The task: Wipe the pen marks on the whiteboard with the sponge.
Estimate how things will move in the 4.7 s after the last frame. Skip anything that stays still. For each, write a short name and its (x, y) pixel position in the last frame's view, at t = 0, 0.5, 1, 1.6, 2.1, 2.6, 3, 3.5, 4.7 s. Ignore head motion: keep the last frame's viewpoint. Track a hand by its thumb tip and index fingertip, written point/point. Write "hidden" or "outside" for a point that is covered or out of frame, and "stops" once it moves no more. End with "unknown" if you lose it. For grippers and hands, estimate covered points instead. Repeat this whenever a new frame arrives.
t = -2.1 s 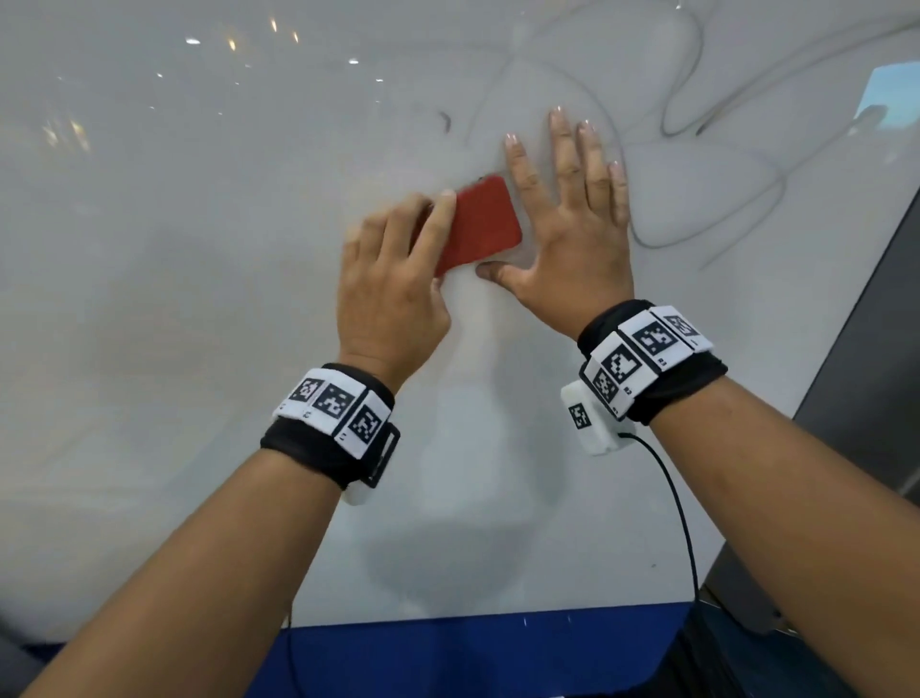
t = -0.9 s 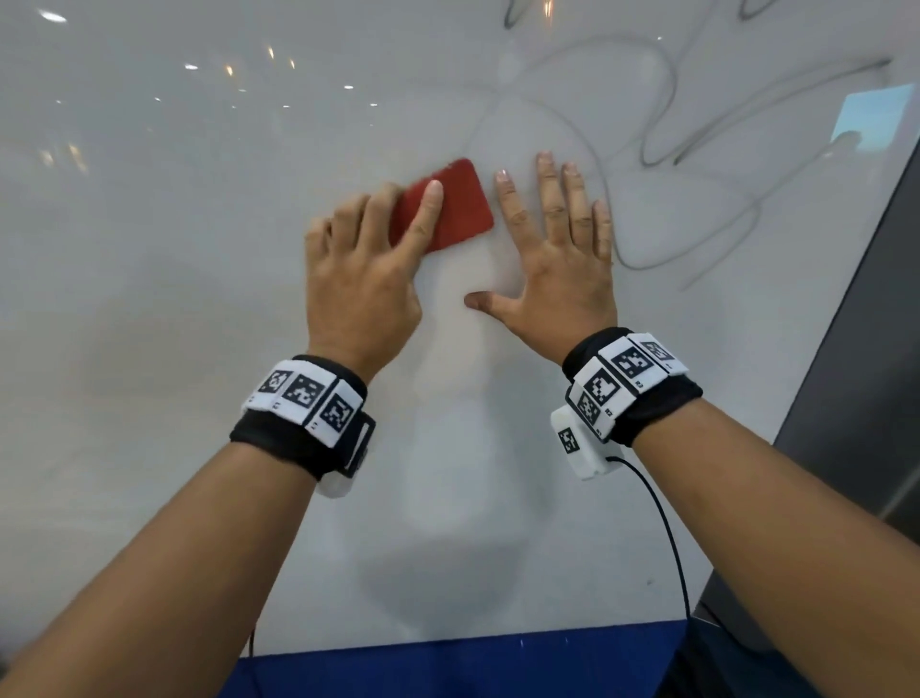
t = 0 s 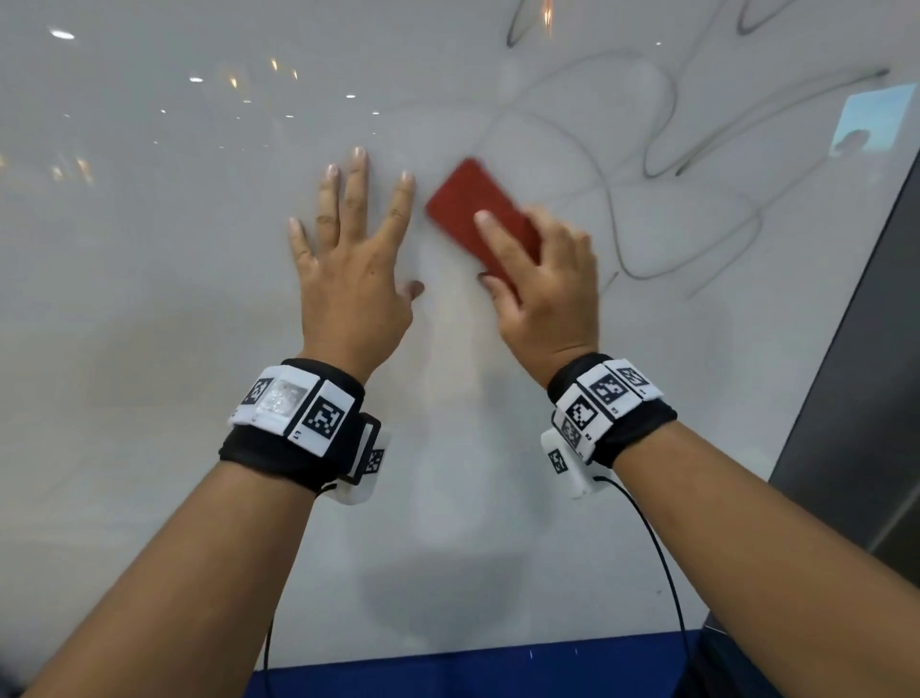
red rectangular sponge: (489, 224) (552, 253) (559, 308) (584, 332) (713, 307) (721, 302) (693, 287) (660, 285) (434, 239)
left hand: (413, 284)/(402, 171) (459, 264)/(407, 179) (456, 269)/(409, 182) (528, 261)/(432, 200) (530, 265)/(445, 211) (528, 267)/(446, 213) (529, 271)/(451, 212) (513, 296)/(451, 214) (434, 289)/(396, 204)
right hand: (492, 272)/(495, 213) (531, 294)/(547, 242) (567, 345)/(563, 297) (585, 372)/(586, 322) (683, 339)/(711, 291) (688, 328)/(724, 283) (664, 315)/(698, 270) (633, 315)/(659, 267) (491, 283)/(448, 232)

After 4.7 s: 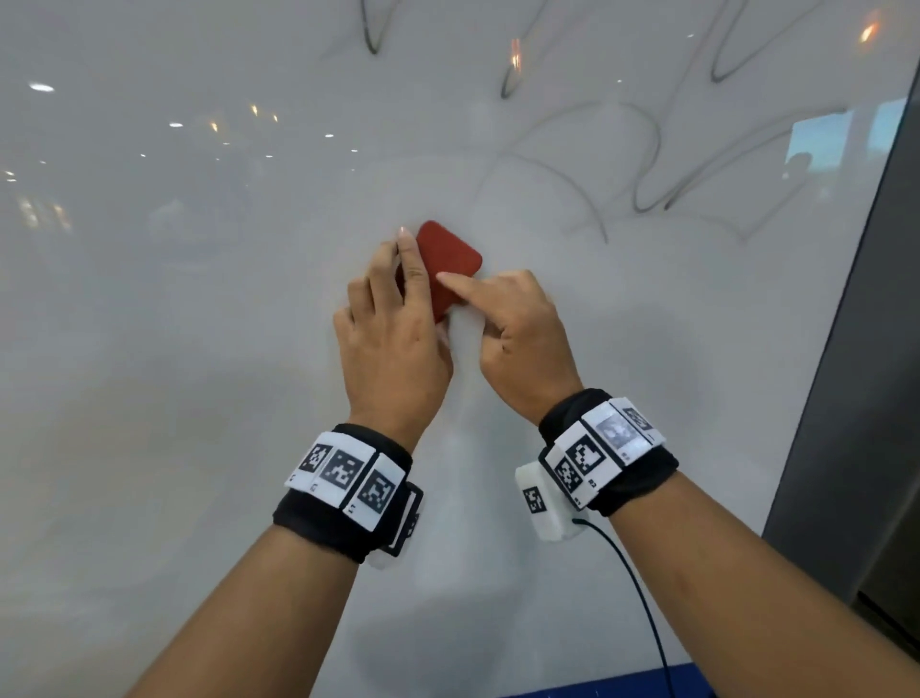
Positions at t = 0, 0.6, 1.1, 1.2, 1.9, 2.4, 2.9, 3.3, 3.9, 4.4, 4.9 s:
red rectangular sponge: (436, 276) (326, 194) (395, 201) (365, 167) (337, 110) (358, 87) (366, 72) (355, 45) outside (355, 19) (365, 21)
left hand: (436, 325)/(397, 245) (346, 246)/(283, 168) (380, 239)/(387, 158) (346, 209)/(337, 120) (332, 162)/(321, 64) (354, 144)/(341, 42) (364, 129)/(363, 33) (359, 104)/(350, 9) (292, 43)/outside (353, 73)/outside (363, 90)/outside
right hand: (494, 316)/(450, 270) (453, 287)/(477, 177) (449, 219)/(474, 78) (455, 225)/(471, 84) (446, 212)/(452, 56) (442, 212)/(451, 57) (440, 212)/(451, 60) (441, 211)/(450, 61) (442, 158)/(451, 2) (438, 134)/outside (412, 93)/(378, 20)

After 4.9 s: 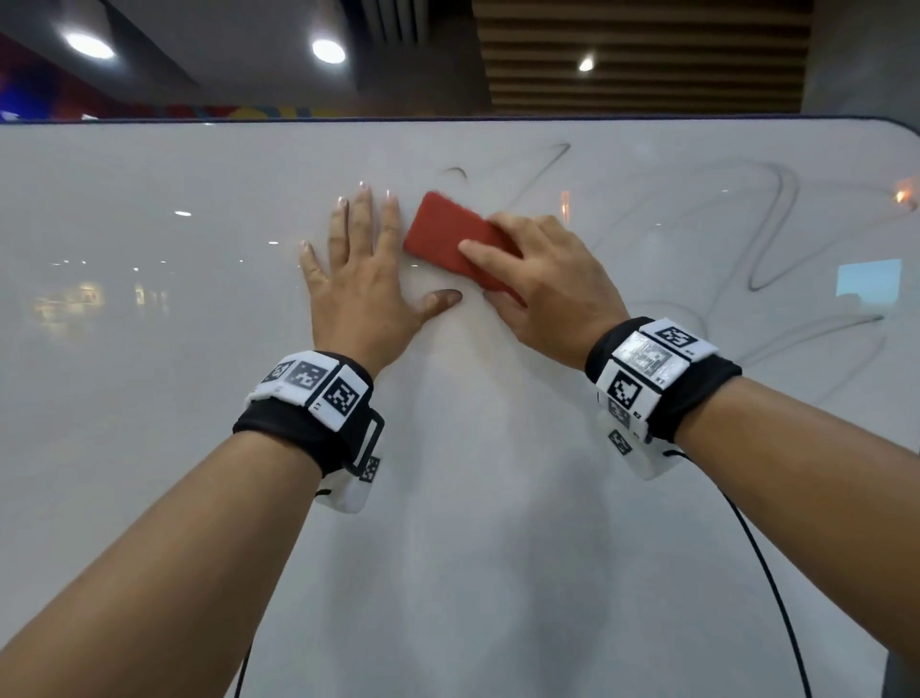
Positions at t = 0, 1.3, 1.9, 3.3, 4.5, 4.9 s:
red rectangular sponge: (467, 245) (508, 216) (506, 258) (529, 328) (594, 385) (559, 366)
left hand: (458, 287)/(385, 192) (451, 292)/(405, 205) (451, 294)/(421, 216) (550, 349)/(493, 292) (581, 417)/(589, 363) (553, 398)/(545, 346)
right hand: (496, 291)/(477, 244) (533, 264)/(516, 213) (525, 307)/(512, 256) (558, 411)/(552, 375) (612, 466)/(659, 401) (612, 470)/(658, 409)

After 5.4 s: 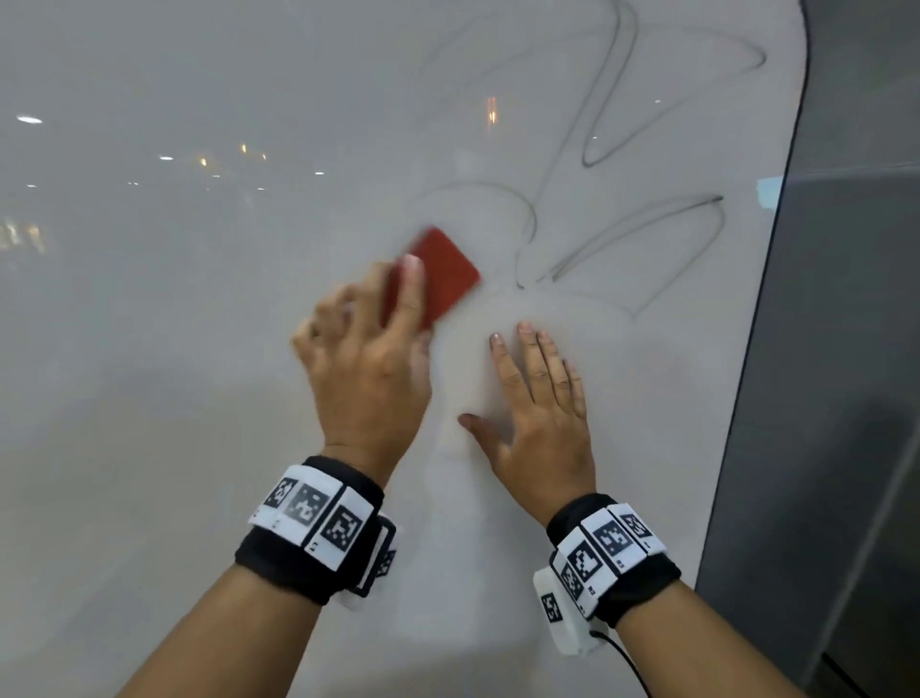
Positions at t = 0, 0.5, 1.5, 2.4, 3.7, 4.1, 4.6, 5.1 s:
red rectangular sponge: (424, 286) (479, 363) (548, 339) (525, 367) (673, 322) (669, 319) (558, 331) (591, 312)
left hand: (422, 329)/(410, 262) (447, 382)/(458, 282) (468, 385)/(426, 283) (466, 394)/(428, 301) (570, 389)/(474, 298) (567, 396)/(478, 303) (533, 400)/(468, 302) (473, 408)/(402, 290)
right hand: (466, 409)/(503, 338) (475, 389)/(504, 331) (515, 377)/(558, 332) (517, 410)/(528, 347) (624, 355)/(671, 300) (621, 351)/(665, 300) (536, 370)/(560, 314) (555, 345)/(595, 298)

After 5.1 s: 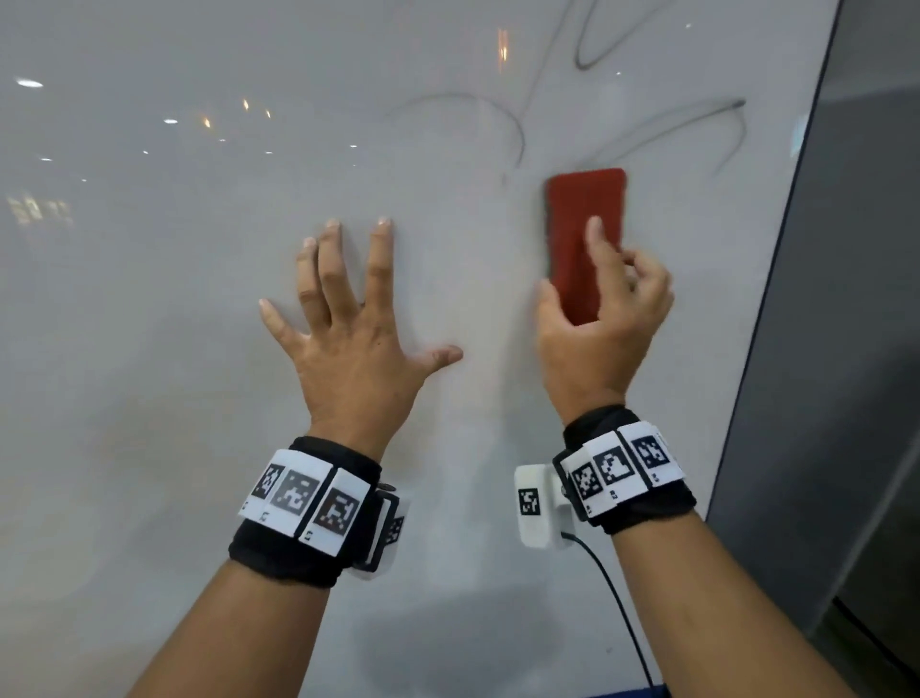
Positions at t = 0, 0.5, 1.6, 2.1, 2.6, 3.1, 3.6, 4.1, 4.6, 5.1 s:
red rectangular sponge: (586, 245) (440, 253) (426, 140) (419, 149) (372, 54) (397, 89) outside (410, 16) outside outside
left hand: (462, 353)/(378, 226) (434, 322)/(429, 216) (399, 218)/(426, 118) (380, 200)/(430, 128) (355, 142)/(379, 30) (364, 144)/(416, 69) (283, 20)/outside (381, 88)/outside (363, 40)/outside outside
right hand: (548, 283)/(592, 228) (463, 286)/(449, 233) (496, 248)/(563, 137) (488, 236)/(545, 122) (448, 183)/(497, 30) (441, 194)/(488, 48) (441, 201)/(491, 55) (441, 202)/(495, 57) (468, 180)/(515, 22) (470, 181)/(514, 34)

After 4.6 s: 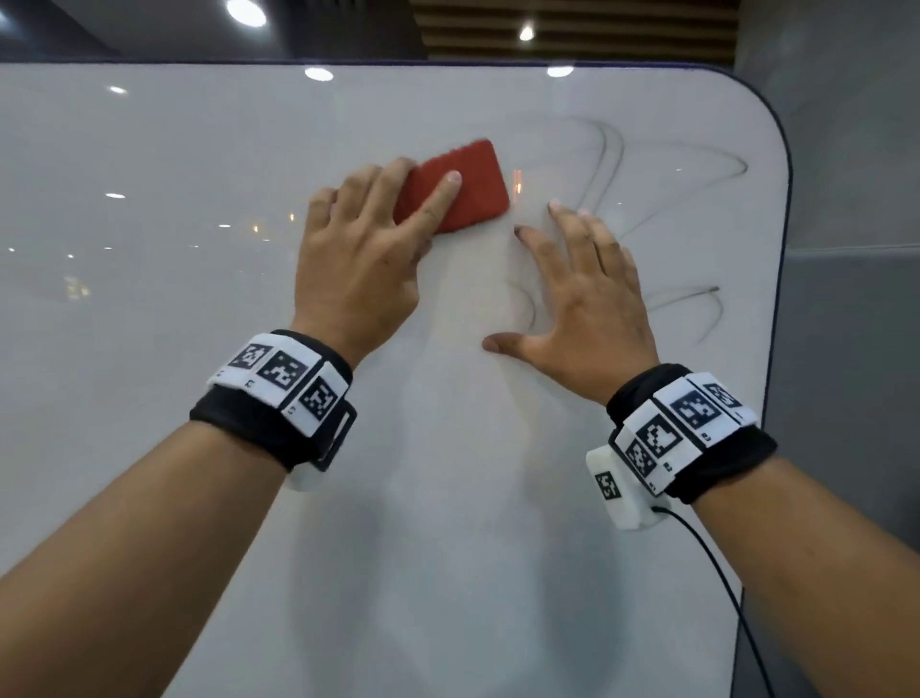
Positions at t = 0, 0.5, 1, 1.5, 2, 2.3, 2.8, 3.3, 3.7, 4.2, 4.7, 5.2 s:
red rectangular sponge: (438, 193) (418, 123) (487, 209) (476, 176) (564, 128) (552, 137) (555, 152) (474, 226) (467, 275) (544, 335) (532, 375) (624, 349)
left hand: (410, 238)/(437, 172) (415, 190)/(410, 106) (450, 250)/(451, 128) (455, 243)/(381, 140) (453, 243)/(383, 146) (452, 244)/(382, 148) (452, 247)/(389, 161) (449, 267)/(394, 186) (436, 301)/(390, 222) (426, 322)/(386, 242) (457, 355)/(456, 272) (492, 367)/(486, 279)
right hand: (487, 339)/(528, 228) (488, 340)/(527, 236) (503, 269)/(512, 226) (488, 236)/(494, 169) (550, 191)/(577, 126) (550, 205)/(575, 133) (535, 217)/(569, 151) (467, 297)/(492, 227) (458, 342)/(481, 284) (525, 391)/(552, 344) (523, 409)/(538, 378) (606, 378)/(621, 321)

